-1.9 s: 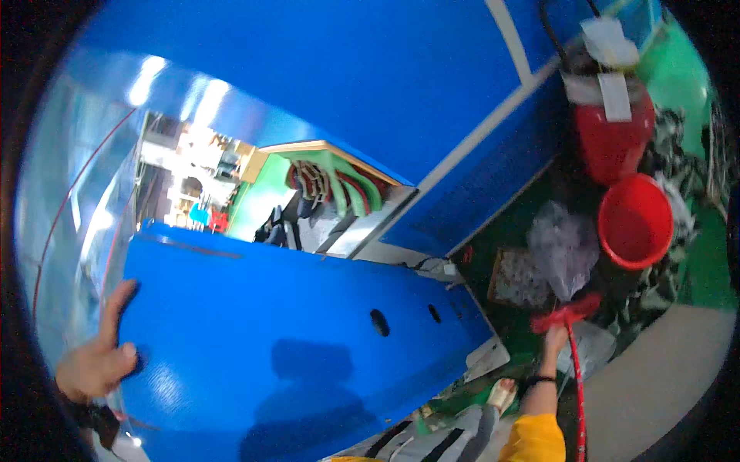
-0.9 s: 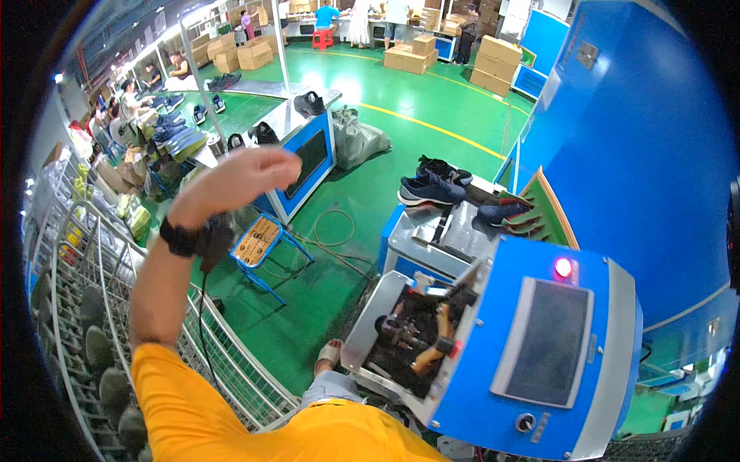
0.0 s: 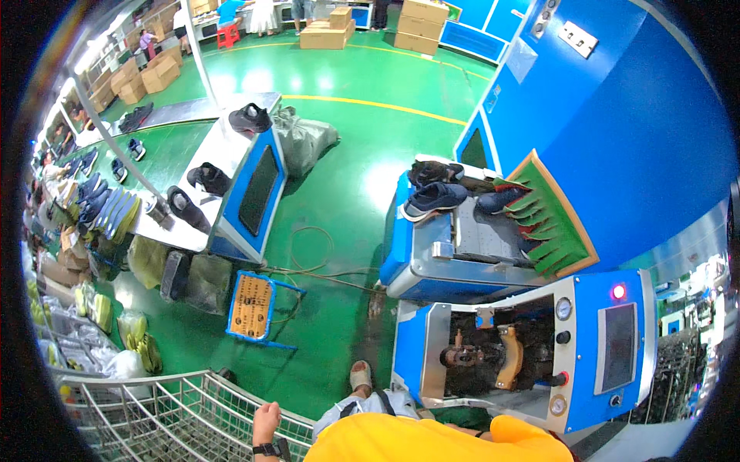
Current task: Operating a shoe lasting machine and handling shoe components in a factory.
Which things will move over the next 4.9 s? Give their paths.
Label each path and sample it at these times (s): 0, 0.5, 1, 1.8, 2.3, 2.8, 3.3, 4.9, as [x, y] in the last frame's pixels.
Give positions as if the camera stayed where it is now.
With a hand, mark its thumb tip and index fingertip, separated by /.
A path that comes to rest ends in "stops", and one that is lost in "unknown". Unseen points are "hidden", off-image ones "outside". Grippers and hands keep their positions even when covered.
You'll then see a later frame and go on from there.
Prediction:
navy sneaker with white sole: [497, 201] [497, 201] [497, 201] [497, 201] [497, 201] [503, 205] [505, 209] [437, 362]
left hand: [276, 404]/[279, 415] [296, 367]/[292, 370] [289, 282]/[287, 285] [321, 277]/[314, 277] [418, 264]/[408, 265] [489, 214]/[489, 210] [497, 214]/[499, 197] [469, 309]/[464, 309]
right hand: [438, 445]/[443, 441] [400, 388]/[405, 386] [369, 318]/[375, 317] [394, 370]/[403, 373] [560, 311]/[583, 312] [576, 300]/[593, 302] [568, 295]/[578, 306] unknown

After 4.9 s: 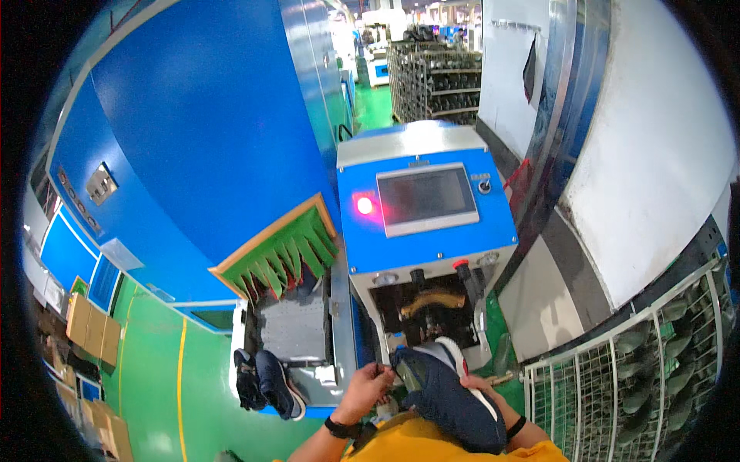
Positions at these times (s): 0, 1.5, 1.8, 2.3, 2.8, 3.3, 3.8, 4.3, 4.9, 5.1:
navy sneaker with white sole: [453, 398] [452, 363] [448, 344] [436, 337] [438, 337] [433, 346] [431, 361] [423, 430] [423, 416] [468, 414]
green plastic shoe last: [409, 374] [404, 327] hidden hidden hidden hidden [400, 337] [400, 337] [538, 380] [640, 433]
left hand: [391, 372]/[391, 374] [408, 416]/[411, 418] [401, 376]/[405, 383] [393, 368]/[404, 368] [398, 374]/[405, 375] [443, 343]/[435, 325] [475, 362]/[466, 361] [423, 403]/[435, 422] [412, 398]/[413, 401] [446, 414]/[441, 406]

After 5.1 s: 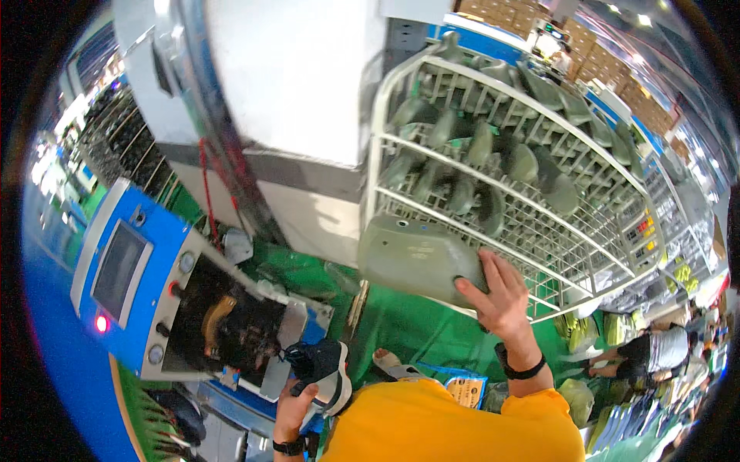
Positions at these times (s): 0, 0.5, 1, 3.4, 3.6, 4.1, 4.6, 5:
navy sneaker with white sole: [320, 372] [394, 324] [372, 335] outside outside outside hidden hidden
green plastic shoe last: [422, 260] [603, 208] [592, 191] hidden hidden hidden hidden hidden
navy sneaker with white sole: [183, 413] [183, 413] [183, 413] [183, 413] [183, 413] [183, 413] [183, 413] [172, 392]
left hand: [314, 385]/[311, 381] [376, 335]/[376, 338] [356, 350]/[356, 365] outside outside outside [212, 414]/[202, 414] [182, 388]/[170, 402]
right hand: [474, 290]/[460, 281] [578, 277]/[603, 253] [578, 203]/[584, 196] [323, 354]/[312, 354] [321, 364]/[312, 365] [256, 377]/[253, 375] [148, 361]/[132, 334] [163, 369]/[143, 337]

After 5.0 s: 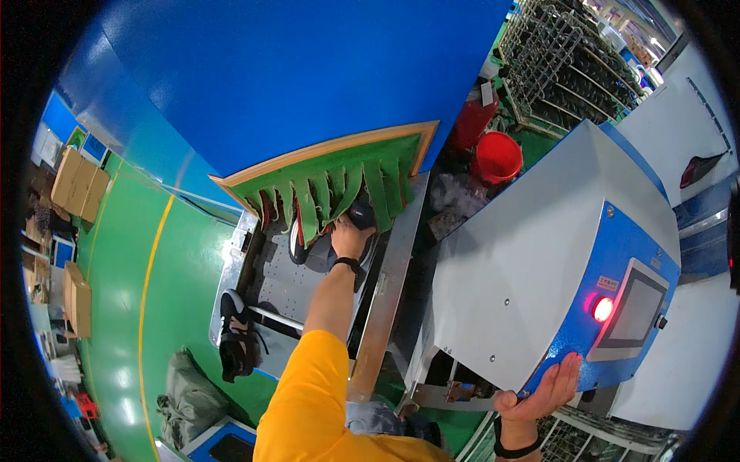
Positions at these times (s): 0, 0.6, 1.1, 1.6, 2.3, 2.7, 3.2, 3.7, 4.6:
navy sneaker with white sole: [362, 214] [347, 303] outside outside outside outside [486, 456] [487, 458] outside
green plastic shoe last: hidden [343, 296] outside outside outside [460, 457] [470, 440] [473, 442] [486, 449]
left hand: [373, 231]/[343, 208] [341, 330]/[315, 299] outside/[392, 447] outside/[447, 461] [460, 455]/[460, 451] [440, 435]/[441, 439] [455, 441]/[456, 436] [453, 434]/[452, 422] [480, 447]/[478, 446]
right hand: [511, 394]/[557, 361] [519, 378]/[558, 344] outside/[528, 427] outside outside/[482, 459] [501, 456]/[489, 432] [503, 436]/[492, 413] [506, 445]/[501, 418] [491, 455]/[483, 436]

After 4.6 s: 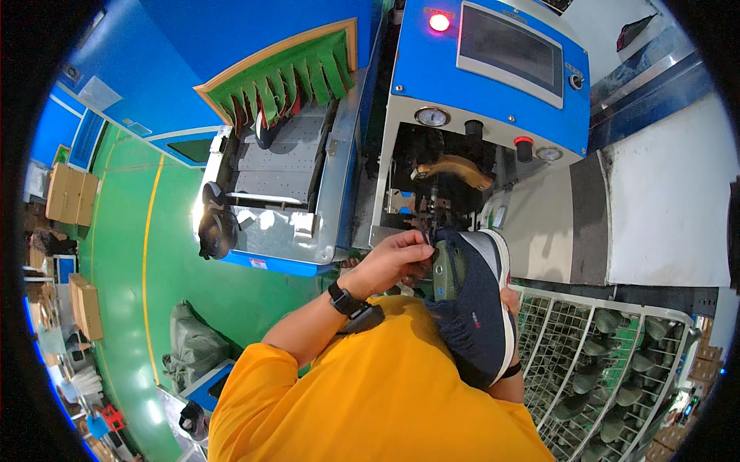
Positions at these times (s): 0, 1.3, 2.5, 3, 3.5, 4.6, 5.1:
navy sneaker with white sole: [472, 303] [467, 303] [465, 239] [458, 230] [449, 256] [396, 276] [476, 349]
green plastic shoe last: [446, 270] [444, 263] hidden hidden [456, 198] [519, 334] [547, 443]
left hand: [429, 249]/[428, 252] [423, 258]/[420, 270] [386, 253]/[393, 261] [375, 237]/[381, 246] [404, 243]/[407, 261] [380, 257]/[375, 266] [480, 347]/[480, 335]
right hand: [467, 305]/[457, 290] [482, 284]/[490, 261] [440, 222]/[483, 181] [440, 209]/[480, 177] [430, 281]/[473, 249] [489, 371]/[512, 351] [542, 442]/[547, 446]

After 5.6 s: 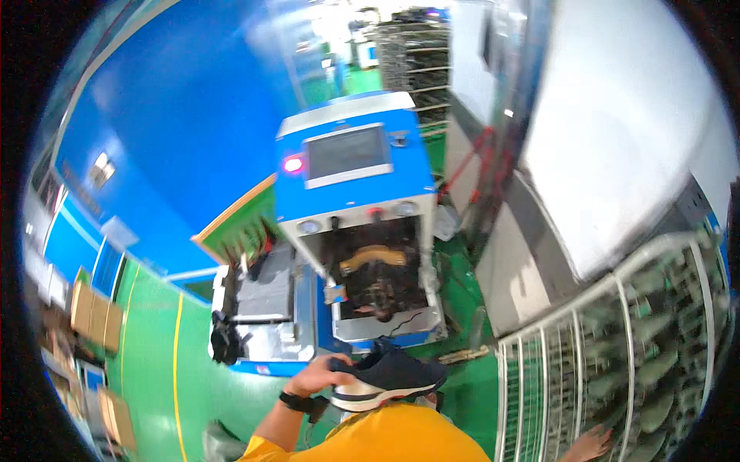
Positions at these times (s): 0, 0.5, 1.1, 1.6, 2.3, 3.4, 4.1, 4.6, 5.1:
navy sneaker with white sole: [387, 377] [241, 339] [247, 334] stops
navy sneaker with white sole: [253, 266] [253, 266] [253, 266] [249, 272] [227, 306] [361, 345] [366, 342] [355, 342] [363, 344]
left hand: [347, 382]/[348, 372] [259, 363]/[252, 362] [251, 288]/[235, 285] [257, 278]/[251, 279] [250, 348]/[254, 338] [300, 315]/[312, 317] [303, 324]/[307, 320] [299, 327]/[302, 330] [304, 324]/[311, 327]
right hand: [596, 424]/[607, 426] [335, 260]/[332, 242] [290, 231]/[294, 207] [284, 243]/[290, 217] [258, 298]/[271, 245] [359, 333]/[363, 300] [383, 322]/[369, 327] [360, 333]/[359, 308] [366, 333]/[369, 306]

